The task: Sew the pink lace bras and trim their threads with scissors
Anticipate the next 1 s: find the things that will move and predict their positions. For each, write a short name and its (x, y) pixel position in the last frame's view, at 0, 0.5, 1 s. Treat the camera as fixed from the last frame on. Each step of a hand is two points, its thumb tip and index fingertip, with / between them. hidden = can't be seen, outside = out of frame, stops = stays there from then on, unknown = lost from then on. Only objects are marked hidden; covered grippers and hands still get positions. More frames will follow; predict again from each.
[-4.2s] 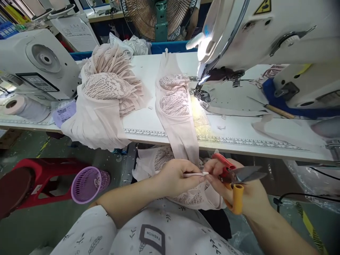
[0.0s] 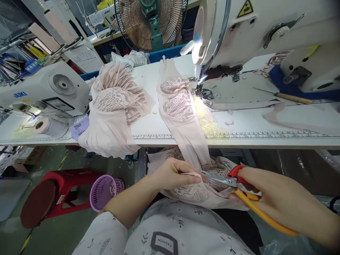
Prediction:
left hand: (203, 181)/(206, 181) (207, 183)/(212, 184) (213, 183)/(211, 185)

